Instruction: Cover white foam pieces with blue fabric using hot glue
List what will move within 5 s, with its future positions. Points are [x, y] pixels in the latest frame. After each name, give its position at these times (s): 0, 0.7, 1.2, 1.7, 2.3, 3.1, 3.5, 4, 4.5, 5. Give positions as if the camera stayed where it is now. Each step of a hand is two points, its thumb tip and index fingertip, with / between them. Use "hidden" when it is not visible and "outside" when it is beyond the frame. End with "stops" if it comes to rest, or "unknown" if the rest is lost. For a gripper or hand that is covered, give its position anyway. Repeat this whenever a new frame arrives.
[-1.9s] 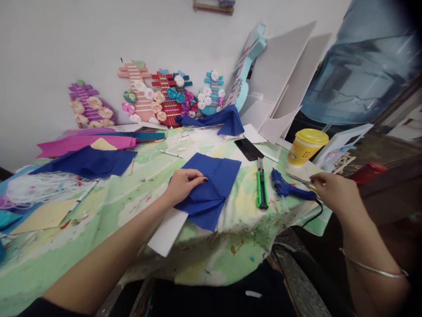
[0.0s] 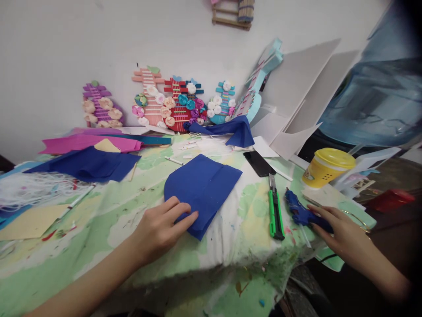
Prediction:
gold-handled scissors: [330, 212] [350, 215] [343, 219] [338, 229] [223, 222] [218, 223] [214, 222] [214, 223] [210, 220] [208, 227]
left hand: [186, 218]/[198, 216] [187, 230]/[195, 224] [188, 224]/[195, 220] [199, 195]/[202, 197] [195, 208]/[202, 207] [192, 220]/[202, 218] [195, 219]/[204, 219] [191, 220]/[200, 218] stops
right hand: [313, 222]/[308, 209] [340, 214]/[336, 211] [346, 223]/[338, 218] [325, 226]/[318, 209] [225, 237]/[229, 215] [224, 229]/[225, 211] [215, 231]/[223, 220] [219, 231]/[222, 214] [209, 226]/[217, 213] [216, 226]/[216, 219]

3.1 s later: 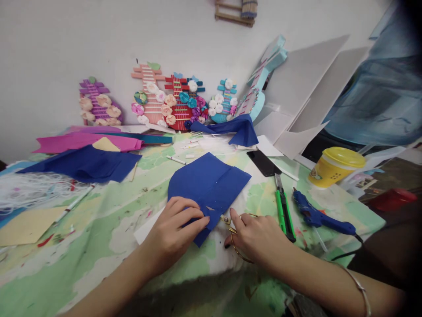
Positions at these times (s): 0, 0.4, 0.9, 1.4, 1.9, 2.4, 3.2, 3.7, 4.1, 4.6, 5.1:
gold-handled scissors: [230, 226] [225, 225] [225, 227] [220, 224] [218, 231] [215, 235] [212, 214] [211, 215] [245, 207] [283, 209] [321, 210]
squarish blue fabric scrap: hidden hidden hidden hidden hidden hidden hidden hidden [158, 189] [89, 225] [89, 225]
left hand: [201, 224]/[212, 221] [204, 223]/[215, 222] [199, 223]/[210, 222] [199, 223]/[211, 222] [199, 225]/[210, 224] [200, 227]/[210, 225] [186, 217]/[194, 214] [187, 218]/[195, 218] [139, 185]/[143, 180] [135, 217]/[139, 201] [187, 219]/[194, 221]
right hand: [232, 231]/[232, 212] [223, 234]/[231, 222] [227, 234]/[229, 215] [217, 229]/[225, 215] [224, 228]/[224, 221] [223, 224]/[221, 208] [217, 223]/[220, 203] [217, 223]/[217, 213] [245, 219]/[249, 203] unknown

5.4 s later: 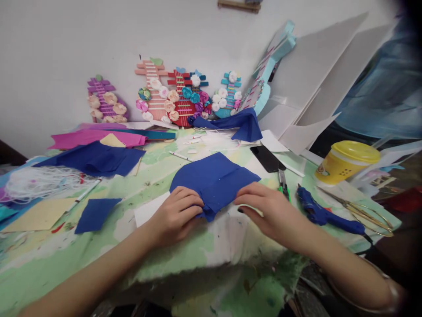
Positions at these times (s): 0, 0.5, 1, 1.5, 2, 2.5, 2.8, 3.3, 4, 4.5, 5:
blue hot glue gun: [322, 215] [322, 215] [322, 215] [322, 215] [322, 215] [322, 215] [322, 215] [322, 215] [322, 215] [317, 213] [354, 204]
left hand: [197, 214]/[203, 216] [190, 223]/[196, 231] [200, 227]/[211, 223] [199, 227]/[210, 227] [196, 212]/[205, 212] [194, 206]/[200, 208] [195, 204]/[201, 207] [203, 212]/[206, 209] [200, 218]/[205, 219] stops
right hand: [244, 203]/[235, 205] [215, 210]/[213, 209] [214, 212]/[211, 210] [214, 213]/[211, 212] [216, 216]/[210, 216] [211, 212]/[208, 216] [210, 210]/[211, 215] [210, 211]/[211, 215] [281, 210]/[268, 199] [344, 231]/[325, 209] [334, 219]/[348, 214]

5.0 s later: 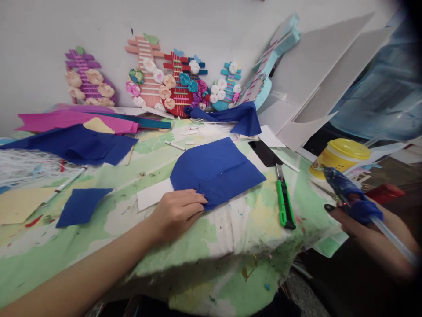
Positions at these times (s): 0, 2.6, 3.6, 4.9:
gold-handled scissors: hidden [320, 226] [233, 211] hidden
blue hot glue gun: [351, 195] [315, 201] stops
left hand: [203, 209]/[204, 212] [206, 202]/[212, 203] [205, 202]/[211, 204] [153, 210]/[145, 216]
right hand: [330, 210]/[341, 206] [297, 233]/[291, 210] [236, 222]/[232, 202] unknown

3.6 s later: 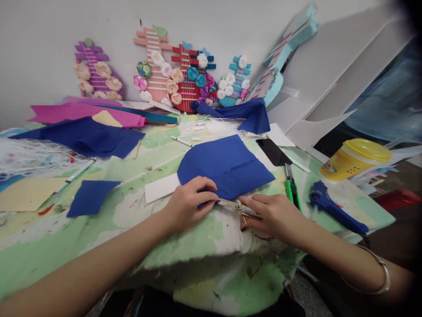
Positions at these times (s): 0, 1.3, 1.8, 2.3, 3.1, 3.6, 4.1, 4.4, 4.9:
gold-handled scissors: [241, 210] hidden [356, 210] [364, 210] [359, 208] stops
left hand: [213, 199]/[219, 201] [161, 204]/[153, 210] [214, 205]/[218, 204] [216, 207]/[223, 207] [213, 203]/[214, 207] [211, 200]/[214, 204] stops

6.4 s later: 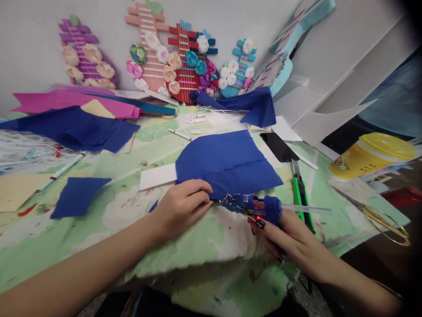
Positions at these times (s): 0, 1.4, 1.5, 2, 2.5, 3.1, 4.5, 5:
white foam piece covered in blue fabric: [224, 166] [224, 164] [225, 163] [223, 156] [221, 156] [212, 163] stops
blue hot glue gun: [256, 209] [287, 216] [285, 210] [225, 184] [226, 183] hidden [213, 192] [216, 194]
left hand: [210, 201]/[210, 206] [208, 196]/[208, 203] [208, 196]/[208, 202] [207, 196]/[208, 201] [206, 196]/[206, 201] [183, 197]/[192, 193] [180, 228]/[188, 220] [179, 227]/[188, 219]
right hand: [258, 221]/[264, 241] [270, 227]/[272, 225] [263, 219]/[271, 216] [228, 195]/[233, 193] [226, 199]/[231, 193] unknown

